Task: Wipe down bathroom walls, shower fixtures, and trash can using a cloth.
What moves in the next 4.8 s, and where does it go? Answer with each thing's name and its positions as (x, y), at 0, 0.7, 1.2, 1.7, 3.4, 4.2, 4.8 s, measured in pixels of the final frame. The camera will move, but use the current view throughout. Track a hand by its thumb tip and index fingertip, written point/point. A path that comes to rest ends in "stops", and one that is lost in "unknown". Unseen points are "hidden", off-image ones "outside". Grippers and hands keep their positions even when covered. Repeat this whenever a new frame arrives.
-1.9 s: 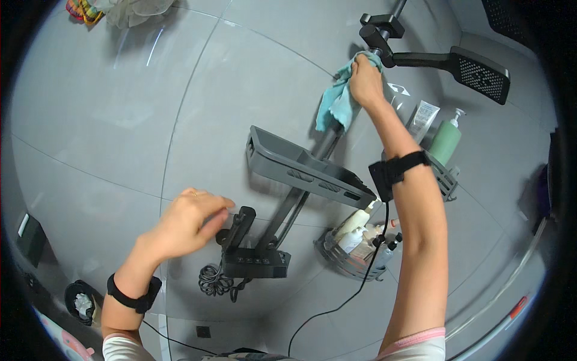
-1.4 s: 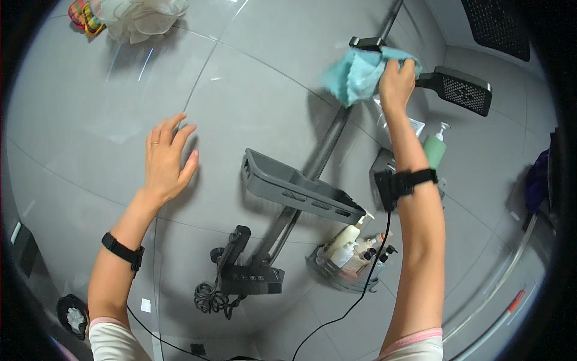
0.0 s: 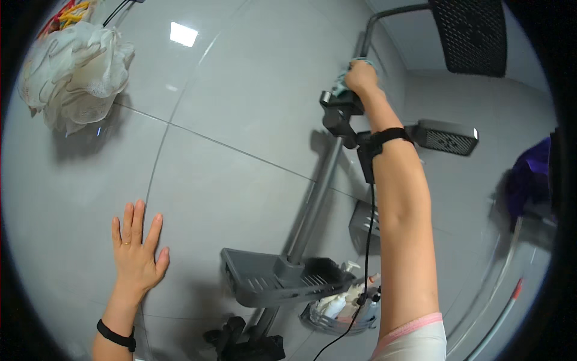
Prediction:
teal cleaning cloth: (345, 79) (365, 123) (315, 328) (252, 333) (260, 342) outside (92, 317)
left hand: (159, 248)/(157, 215) (161, 239)/(162, 205) (160, 284)/(143, 251) outside/(150, 343) unknown
right hand: (349, 71)/(351, 69) (382, 118)/(382, 118) (325, 306)/(320, 299) (253, 317)/(264, 314) (270, 345)/(271, 339) outside outside

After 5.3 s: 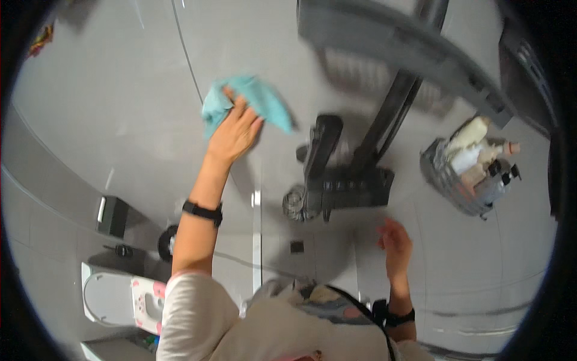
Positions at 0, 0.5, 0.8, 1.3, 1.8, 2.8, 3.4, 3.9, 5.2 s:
teal cleaning cloth: (245, 99) (249, 15) outside (207, 8) outside hidden (198, 22) (139, 5) (274, 148)
left hand: (253, 119)/(250, 106) (303, 74)/(310, 55) (357, 66)/(373, 38) (232, 29)/(227, 12) outside unknown
right hand: (387, 231)/(386, 221) (389, 226)/(389, 217) (380, 221)/(379, 211) (404, 223)/(404, 216) (412, 222)/(408, 215) (406, 231)/(404, 227) (388, 229)/(384, 229) (379, 223)/(376, 219) (383, 228)/(378, 223)

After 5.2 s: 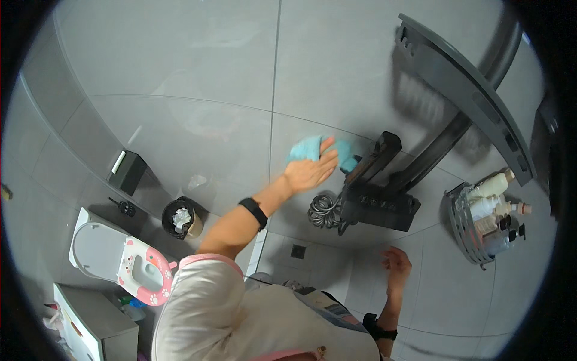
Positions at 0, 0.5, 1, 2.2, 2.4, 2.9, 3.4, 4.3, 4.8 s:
teal cleaning cloth: (316, 151) (333, 28) (276, 161) (210, 141) (223, 66) (203, 120) (183, 139) (96, 59) outside
left hand: (331, 170)/(332, 163) (360, 72)/(353, 64) (295, 171)/(290, 165) (227, 130)/(218, 131) (254, 64)/(241, 53) (219, 112)/(209, 113) (189, 124)/(185, 128) (108, 53)/(105, 50) (133, 6)/outside
right hand: (393, 253)/(389, 248) (387, 249)/(384, 243) (387, 248)/(386, 242) (317, 263)/(313, 247) (315, 256)/(310, 240) (302, 254)/(295, 240) (286, 179)/(289, 165) (272, 94)/(305, 69) (275, 93)/(306, 71)

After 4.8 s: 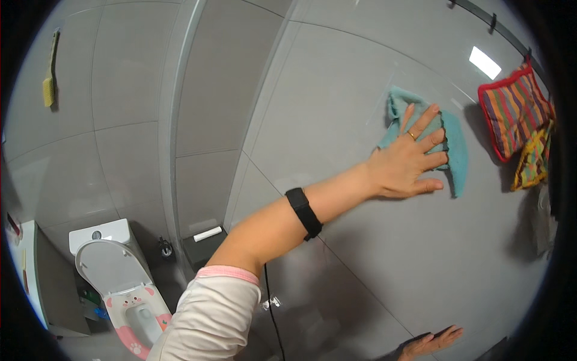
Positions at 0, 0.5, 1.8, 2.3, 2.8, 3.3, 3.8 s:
teal cleaning cloth: (428, 135) (283, 49) (230, 224) (273, 267) (250, 288) (205, 285) (206, 287)
left hand: (438, 180)/(438, 151) (314, 56)/(304, 47) (245, 232)/(239, 227) (290, 277)/(282, 270) (241, 279)/(245, 273) (210, 292)/(204, 273) (202, 287)/(197, 286)
right hand: (432, 331)/(455, 324) (432, 334)/(455, 326) (438, 335)/(460, 323) (439, 334)/(459, 322) (270, 309)/(264, 305) (232, 286)/(230, 286) (223, 285)/(222, 289)

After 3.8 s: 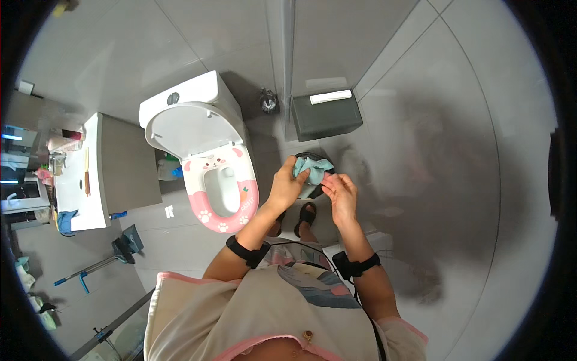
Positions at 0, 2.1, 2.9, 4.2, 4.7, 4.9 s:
teal cleaning cloth: (312, 169) (317, 108) (327, 101) (336, 143) (293, 149) (292, 144)
small white paper roll: (330, 97) (270, 148) (276, 159) (335, 105) stops
left hand: (307, 170)/(301, 164) (270, 169)/(262, 166) (277, 176)/(271, 173) (324, 112)/(325, 101) (300, 155)/(290, 157) (293, 150)/(296, 154)
right hand: (335, 173)/(330, 178) (304, 131)/(307, 110) (314, 117)/(318, 101) (354, 137)/(342, 129) (298, 156)/(295, 155) (293, 162)/(293, 151)

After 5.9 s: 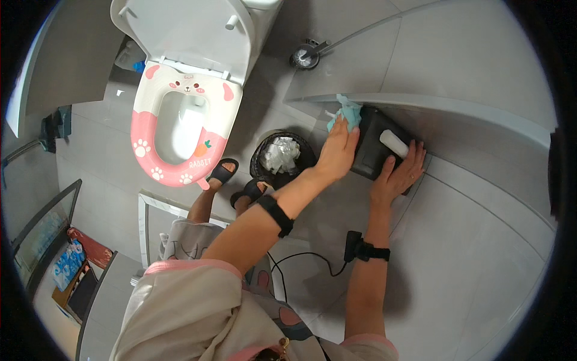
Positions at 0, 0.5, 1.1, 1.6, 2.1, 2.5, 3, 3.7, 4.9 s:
teal cleaning cloth: (346, 113) (319, 134) (358, 183) (357, 148) (371, 140) (370, 128) (363, 122) (396, 191) hidden
small white paper roll: (395, 143) (422, 192) (407, 233) (430, 229) (428, 230) (426, 232) (422, 233) (394, 209) (376, 189)
dark gray paper dispenser lid: (379, 146) (379, 146) (417, 168) (425, 159) (422, 164) (428, 168) (439, 181) (408, 166) (410, 171)
left hand: (356, 130)/(347, 117) (322, 136)/(324, 139) (354, 179)/(360, 185) (340, 168)/(345, 146) (386, 163)/(395, 151) (381, 149)/(381, 144) (347, 142)/(348, 134) (391, 211)/(397, 184) (371, 209)/(392, 170)
right hand: (395, 156)/(414, 141) (402, 182)/(416, 184) (413, 222)/(410, 214) (439, 225)/(434, 217) (442, 226)/(430, 199) (441, 230)/(432, 198) (440, 233)/(437, 196) (378, 204)/(388, 193) (377, 141)/(382, 138)

